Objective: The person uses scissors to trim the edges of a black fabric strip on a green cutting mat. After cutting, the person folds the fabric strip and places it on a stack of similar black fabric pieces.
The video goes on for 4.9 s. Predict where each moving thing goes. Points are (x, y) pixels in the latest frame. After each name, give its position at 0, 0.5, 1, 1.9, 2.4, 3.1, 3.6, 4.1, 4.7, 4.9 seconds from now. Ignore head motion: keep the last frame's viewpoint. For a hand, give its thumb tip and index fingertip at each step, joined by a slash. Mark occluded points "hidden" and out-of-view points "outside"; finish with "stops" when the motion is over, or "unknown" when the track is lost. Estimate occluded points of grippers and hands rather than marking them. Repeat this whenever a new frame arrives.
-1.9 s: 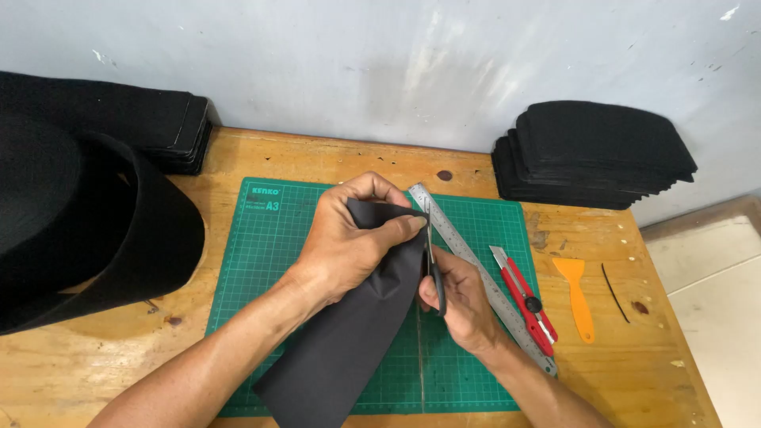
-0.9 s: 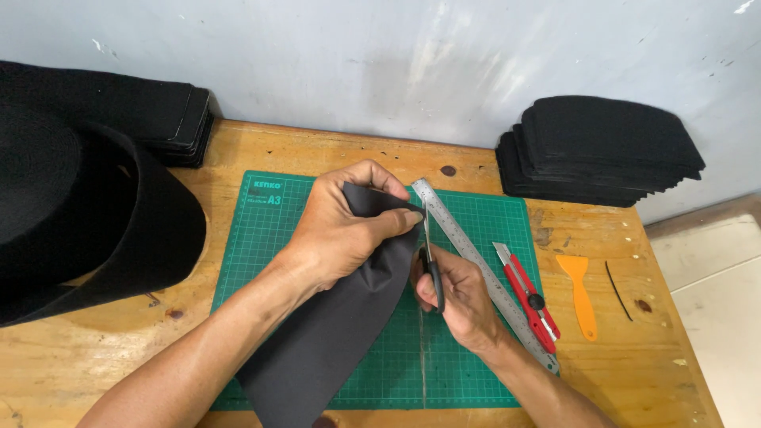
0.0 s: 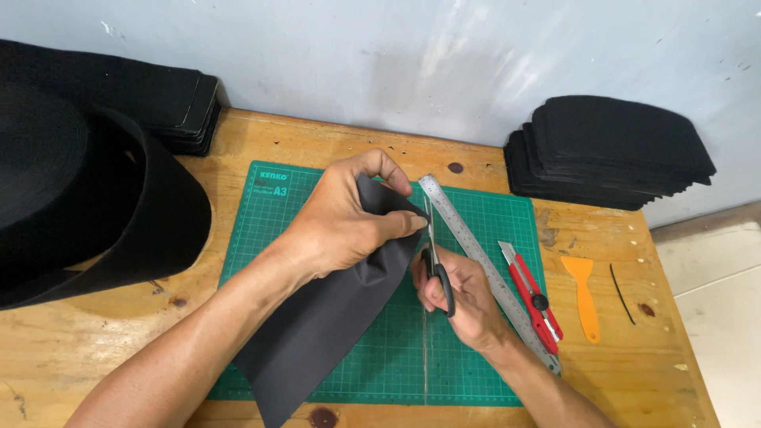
black fabric strip: (329, 301) (325, 299) (318, 295) (311, 292) (313, 293) (312, 294) (325, 289) (366, 308) (374, 306) (368, 277)
black-handled scissors: (434, 258) (432, 259) (428, 262) (425, 264) (426, 264) (428, 264) (454, 236) (476, 216) (476, 215) (484, 212)
left hand: (409, 224)/(406, 199) (405, 225)/(403, 199) (399, 224)/(400, 197) (392, 228)/(398, 204) (393, 232)/(399, 207) (396, 233)/(399, 207) (400, 224)/(396, 205) (424, 251)/(416, 233) (427, 247)/(420, 228) (402, 212)/(401, 209)
right hand: (422, 279)/(422, 297) (423, 279)/(424, 297) (421, 283)/(422, 297) (419, 288)/(427, 305) (419, 291)/(425, 306) (422, 287)/(427, 302) (446, 251)/(435, 270) (453, 239)/(473, 217) (452, 237)/(476, 217) (459, 237)/(479, 217)

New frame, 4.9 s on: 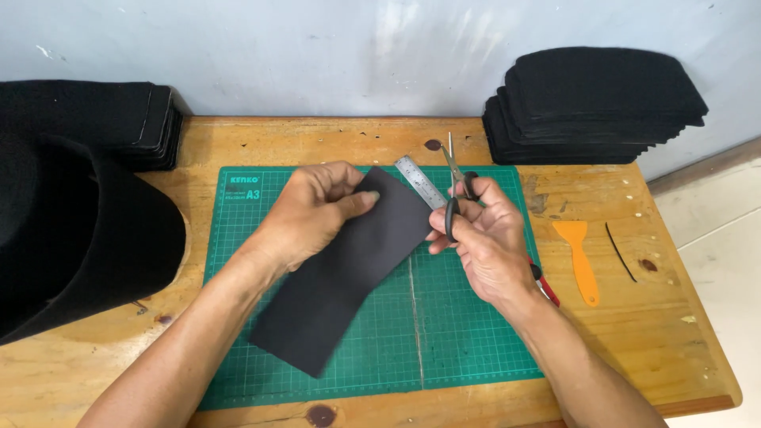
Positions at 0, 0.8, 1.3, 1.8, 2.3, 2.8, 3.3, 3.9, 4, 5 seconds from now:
black fabric strip: (345, 270) (288, 225) (340, 273) (312, 225) (294, 222) (292, 224) (367, 213) (371, 252) (370, 252) (345, 241)
black-handled scissors: (455, 188) (496, 172) (441, 202) (444, 210) (426, 222) (432, 223) (435, 218) (416, 227) stops
left hand: (372, 200)/(371, 196) (303, 148)/(312, 156) (386, 210)/(399, 206) (404, 238)/(388, 235) (407, 233)/(395, 188) (416, 228)/(363, 218) (413, 212)/(370, 192) (402, 229)/(391, 231) (401, 214)/(393, 223) (368, 196)/(378, 213)
right hand: (432, 217)/(452, 194) (464, 193)/(485, 178) (419, 228)/(447, 201) (415, 236)/(440, 214) (403, 252)/(425, 220) (410, 252)/(437, 226) (410, 250)/(431, 211) (392, 259)/(412, 230) (392, 260)/(410, 230) (409, 258)/(416, 270)

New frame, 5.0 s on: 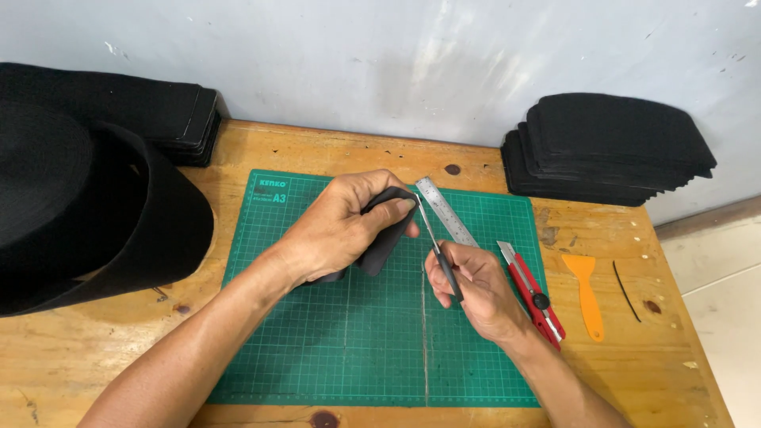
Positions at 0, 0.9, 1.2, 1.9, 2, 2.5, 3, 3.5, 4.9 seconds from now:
black fabric strip: (376, 250) (381, 254) (384, 254) (399, 267) (402, 272) (409, 275) (405, 273) (391, 268) (350, 261)
left hand: (402, 209)/(409, 227) (408, 215)/(415, 232) (412, 214)/(420, 233) (422, 213)/(430, 232) (429, 215)/(437, 231) (435, 221)/(445, 236) (432, 218)/(443, 232) (423, 221)/(432, 238) (404, 220)/(404, 237)

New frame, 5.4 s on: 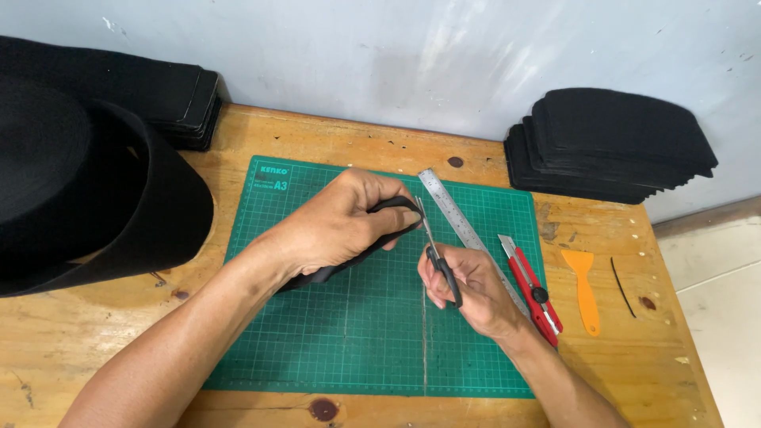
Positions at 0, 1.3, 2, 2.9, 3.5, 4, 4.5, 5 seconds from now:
black fabric strip: (357, 256) (378, 277) (383, 295) (408, 211) (355, 237) (371, 283) (373, 286) (376, 286)
black-handled scissors: (434, 251) (483, 216) (508, 202) (550, 177) (435, 248) (447, 243) stops
left hand: (412, 219)/(416, 236) (435, 225)/(440, 223) (439, 250)/(439, 247) (336, 179)/(331, 161) (369, 153)/(361, 138) (409, 192)/(395, 176) (409, 194)/(395, 182) (409, 197)/(396, 184)
right hand: (429, 274)/(434, 291) (461, 239)/(457, 214) (475, 223)/(495, 205) (512, 202)/(542, 187) (421, 266)/(423, 270) (439, 261)/(446, 274) (433, 261)/(448, 280) (429, 260)/(445, 281)

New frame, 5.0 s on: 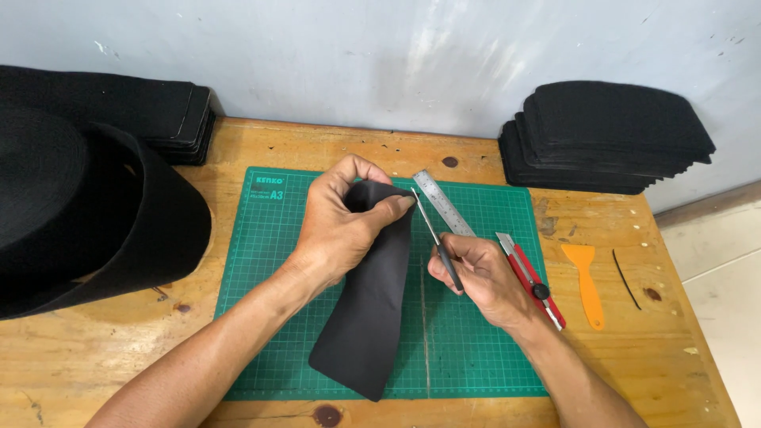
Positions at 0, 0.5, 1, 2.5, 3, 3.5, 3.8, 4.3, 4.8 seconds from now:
black fabric strip: (373, 289) (392, 301) (380, 291) (402, 306) (400, 311) (382, 310) (367, 308) (341, 305) (333, 309)
black-handled scissors: (439, 244) (437, 245) (437, 246) (436, 251) (439, 256) (435, 252) (433, 252) (428, 256) (426, 258)
left hand: (402, 199)/(388, 187) (413, 208)/(397, 193) (405, 206)/(393, 188) (417, 212)/(401, 199) (422, 216)/(405, 204) (414, 217)/(402, 199) (409, 217)/(398, 195) (397, 219)/(392, 195) (394, 224)/(391, 199)
right hand: (425, 261)/(443, 281) (428, 267)/(434, 282) (429, 264)/(443, 282) (423, 264)/(419, 279) (423, 262)/(418, 276) (425, 272)/(425, 291) (421, 275)/(427, 292) (414, 276)/(429, 297) (416, 278)/(425, 300)

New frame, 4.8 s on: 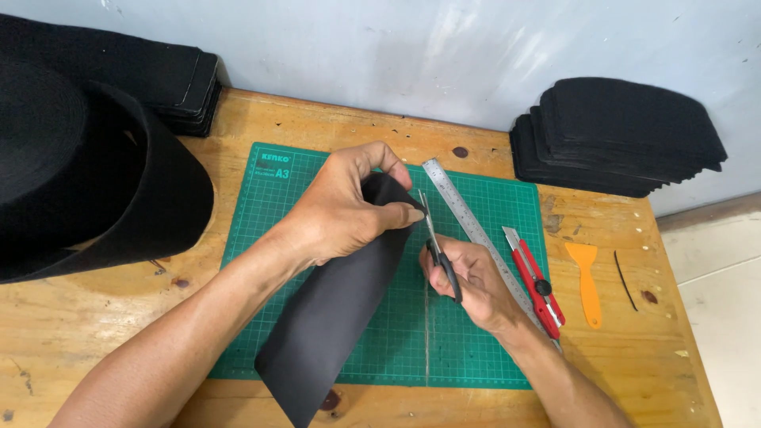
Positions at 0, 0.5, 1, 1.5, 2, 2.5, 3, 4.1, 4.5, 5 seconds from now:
black fabric strip: (340, 294) (332, 293) (321, 291) (311, 290) (308, 288) (305, 289) (308, 289) (362, 266) (375, 295) (367, 297)
black-handled scissors: (435, 247) (433, 248) (430, 248) (429, 250) (434, 249) (432, 249) (429, 249) (509, 197) (500, 211) (524, 187)
left hand: (408, 211)/(405, 185) (403, 210)/(403, 185) (397, 210)/(401, 186) (400, 214)/(407, 189) (393, 213)/(396, 183) (391, 213)/(392, 180) (391, 211)/(391, 181) (402, 188)/(392, 163) (428, 221)/(418, 199) (428, 221)/(429, 200)
right hand: (425, 268)/(431, 290) (423, 269)/(431, 293) (422, 270)/(432, 293) (420, 273)/(432, 291) (428, 270)/(442, 290) (422, 274)/(434, 288) (418, 267)/(432, 287) (500, 211)/(474, 234) (465, 235)/(483, 205) (495, 208)/(505, 199)

